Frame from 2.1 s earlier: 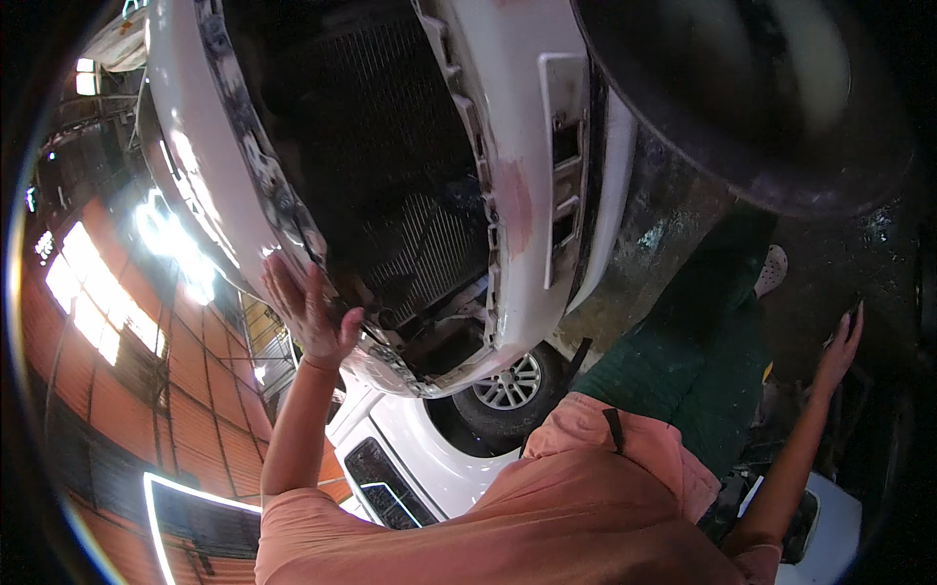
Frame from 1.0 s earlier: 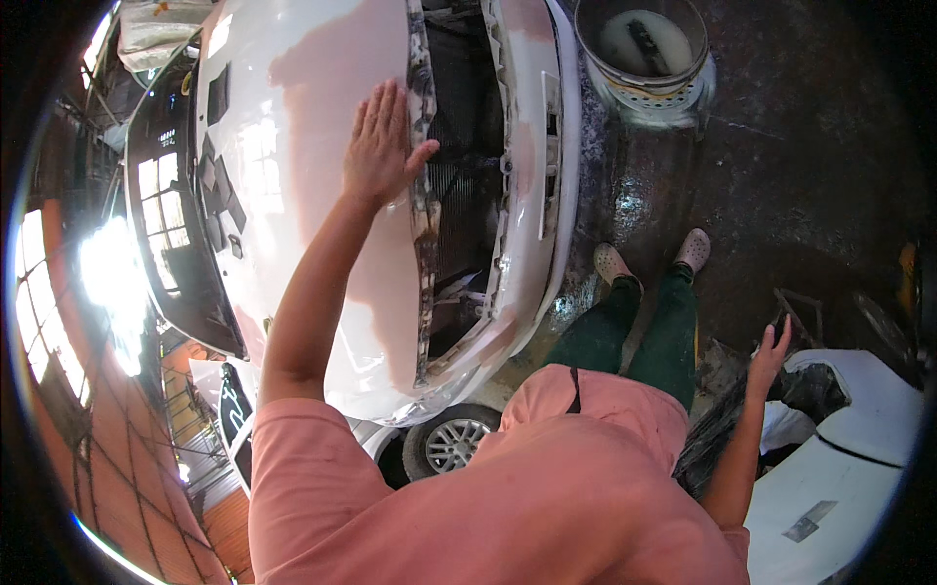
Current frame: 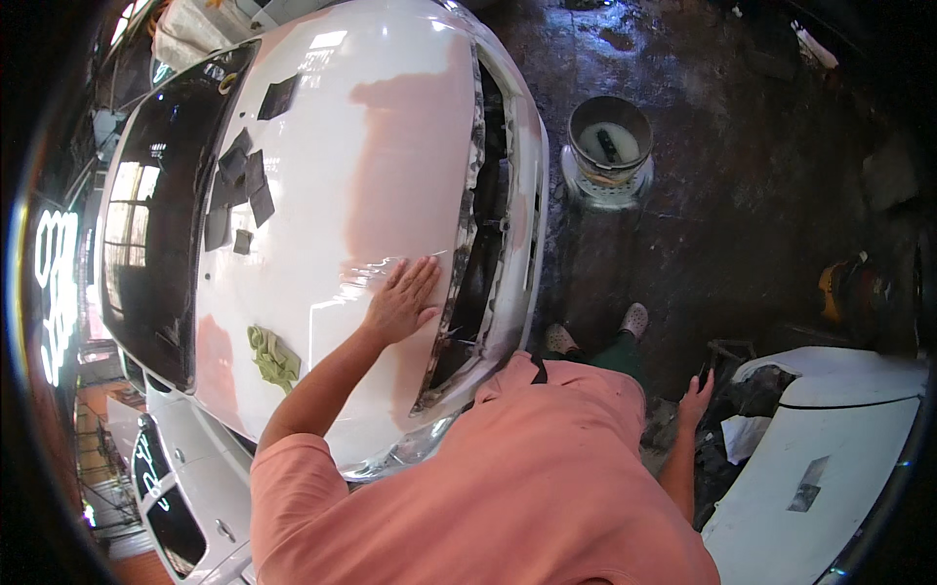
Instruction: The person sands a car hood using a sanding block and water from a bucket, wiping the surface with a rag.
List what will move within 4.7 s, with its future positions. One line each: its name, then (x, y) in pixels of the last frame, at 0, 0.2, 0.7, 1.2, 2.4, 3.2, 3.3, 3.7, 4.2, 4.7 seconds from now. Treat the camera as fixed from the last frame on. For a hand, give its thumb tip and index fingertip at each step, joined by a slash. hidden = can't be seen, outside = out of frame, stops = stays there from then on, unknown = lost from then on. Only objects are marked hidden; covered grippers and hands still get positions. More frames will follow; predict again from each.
green rag: (272, 357) (272, 357) (272, 357) (272, 357) (272, 357) (272, 357) (272, 357) (272, 357) (375, 203) (415, 175)
curled black sandpaper sheet: (703, 380) (711, 375) (712, 373) (718, 324) (277, 183) (247, 202) stops
sanding block with black sandpaper: hidden hidden hidden hidden hidden (237, 139) (224, 134) (383, 94) (624, 123) (614, 194)
left hand: (440, 310)/(437, 266) (425, 298)/(422, 254) (372, 279)/(333, 248) (464, 275)/(412, 250) (398, 243)/(359, 261) (404, 238)/(369, 257) (402, 236)/(367, 255) (299, 334)/(269, 362) (392, 209)/(379, 212) (620, 189)/(617, 193)
right hand: (699, 375)/(714, 368) (704, 371)/(719, 362) (704, 370)/(722, 361) (706, 324)/(722, 310) (296, 181)/(276, 170) (239, 133)/(237, 129) (227, 120)/(225, 116) (393, 77)/(392, 74) (625, 124)/(624, 120) (619, 191)/(623, 188)

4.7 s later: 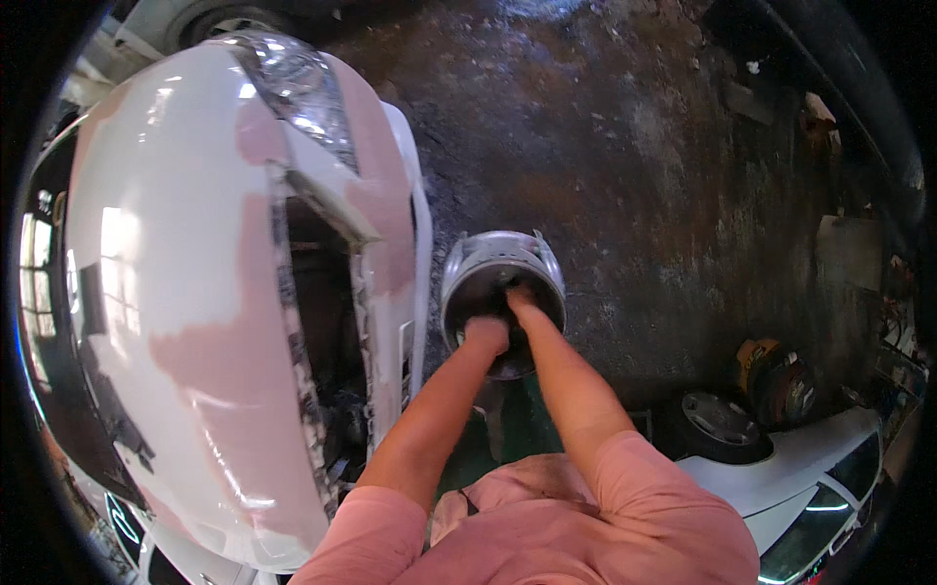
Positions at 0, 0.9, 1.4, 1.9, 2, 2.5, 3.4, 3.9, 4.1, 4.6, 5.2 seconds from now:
green rag: (263, 467) (326, 452) (223, 506) (218, 501) (211, 494) (221, 510) (221, 511) (226, 517) (215, 500) (219, 510) (202, 462)
sanding block with black sandpaper: (512, 284) (316, 320) (207, 376) (169, 344) (191, 406) (226, 470) (236, 477) (249, 464) (164, 297) (190, 363) (188, 342)
left hand: (511, 338)/(509, 330) (334, 432)/(314, 418) (241, 491)/(210, 494) (233, 486)/(204, 488) (228, 482)/(200, 484) (234, 496)/(210, 499) (233, 500)/(212, 501) (236, 504)/(215, 506) (228, 488)/(205, 490) (227, 488)/(203, 493) (226, 443)/(204, 445)
right hand: (519, 284)/(526, 273) (313, 341)/(300, 294) (208, 400)/(187, 358) (179, 376)/(161, 341) (195, 422)/(176, 397) (232, 473)/(207, 455) (245, 478)/(216, 463) (253, 463)/(223, 442) (171, 329)/(151, 290) (199, 377)/(174, 352) (198, 368)/(172, 328)

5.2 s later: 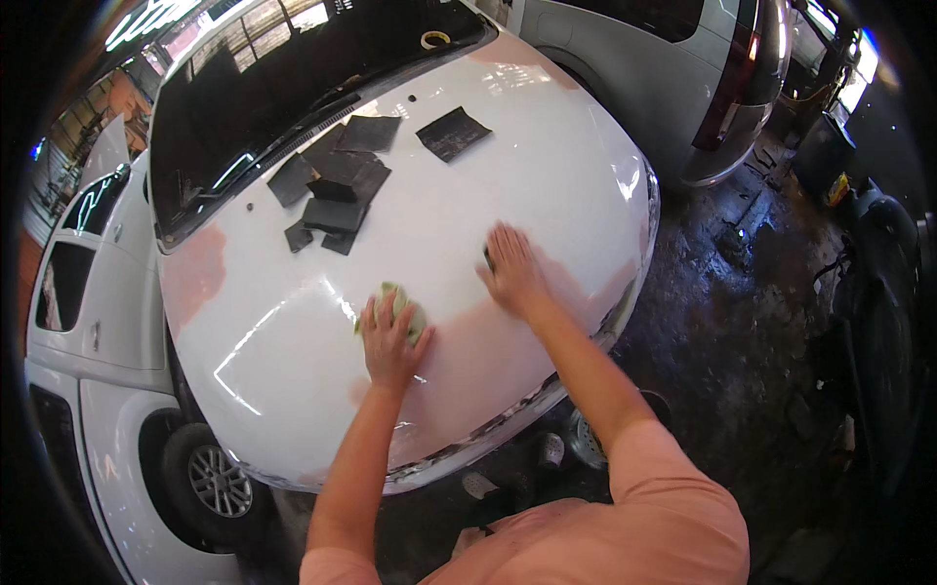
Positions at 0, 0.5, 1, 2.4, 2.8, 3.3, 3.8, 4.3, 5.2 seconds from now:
green rag: (398, 312) (459, 197) (391, 290) (352, 309) (336, 316) (338, 314) (344, 310) (344, 309) (356, 304)
sanding block with black sandpaper: (501, 254) (511, 234) (525, 193) (567, 279) (533, 323) (552, 318) (570, 313) (569, 324) (568, 341)
left hand: (426, 327)/(412, 306) (462, 220)/(461, 202) (394, 320)/(380, 288) (369, 327)/(356, 293) (356, 331)/(342, 298) (353, 329)/(339, 296) (357, 324)/(344, 292) (357, 326)/(344, 293) (366, 322)/(355, 289)
right hand: (482, 272)/(497, 233) (491, 266)/(499, 228) (491, 225)/(503, 188) (556, 286)/(573, 256) (530, 316)/(553, 285) (540, 317)/(564, 289) (558, 310)/(584, 284) (555, 316)/(585, 294) (547, 342)/(575, 312)

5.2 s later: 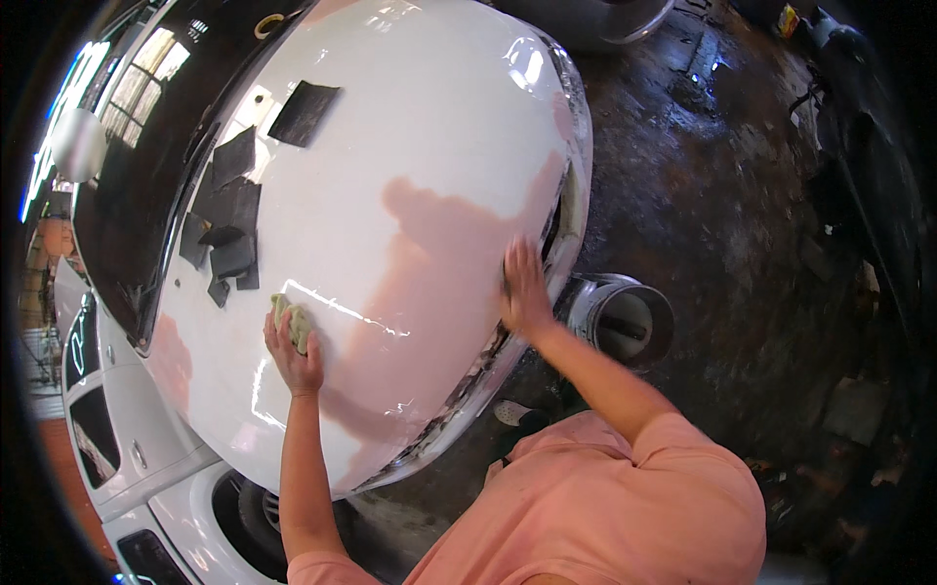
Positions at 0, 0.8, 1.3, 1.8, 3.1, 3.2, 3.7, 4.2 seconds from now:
green rag: (294, 322) (294, 322) (298, 316) (306, 312) (335, 303) (319, 308) (308, 309) (265, 342)
sanding block with black sandpaper: (517, 272) (417, 234) (515, 311) (424, 370) (503, 288) (417, 349) (368, 375) (347, 374)
left hand: (311, 333)/(287, 309) (313, 334)/(289, 310) (317, 327)/(291, 304) (333, 325)/(303, 297) (352, 324)/(334, 293) (336, 328)/(318, 298) (326, 330)/(312, 302) (289, 350)/(264, 329)
right hand: (494, 279)/(513, 237) (396, 262)/(405, 216) (486, 330)/(491, 288) (401, 376)/(419, 345) (460, 293)/(503, 267) (396, 359)/(421, 328) (365, 371)/(371, 337) (349, 374)/(352, 339)

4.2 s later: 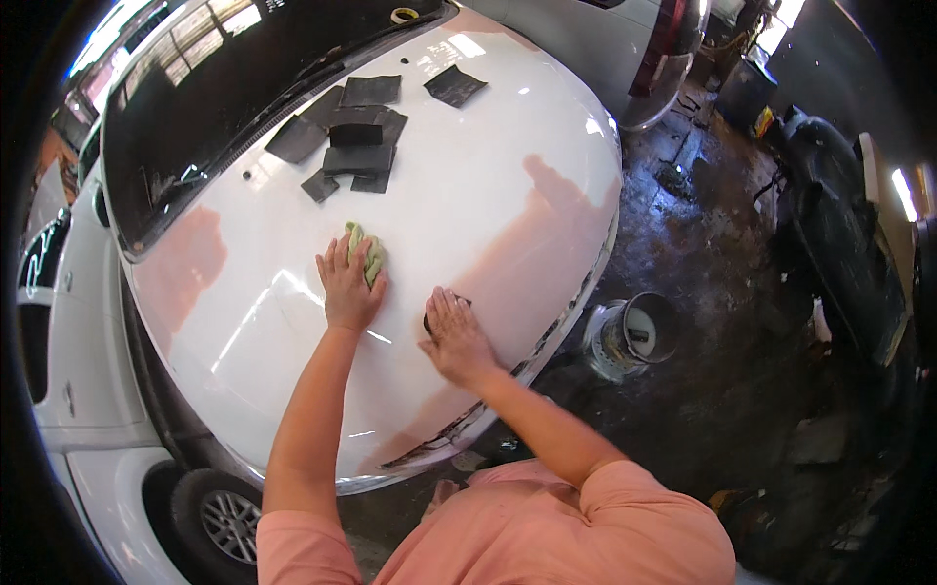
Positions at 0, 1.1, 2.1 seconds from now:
green rag: (365, 254) (384, 247) (384, 247)
sanding block with black sandpaper: (444, 314) (554, 169) (580, 359)
left hand: (391, 271)/(379, 236) (445, 307)/(403, 291) (540, 380)/(502, 370)
right hand: (446, 315)/(463, 278) (533, 175)/(551, 148) (579, 373)/(570, 346)

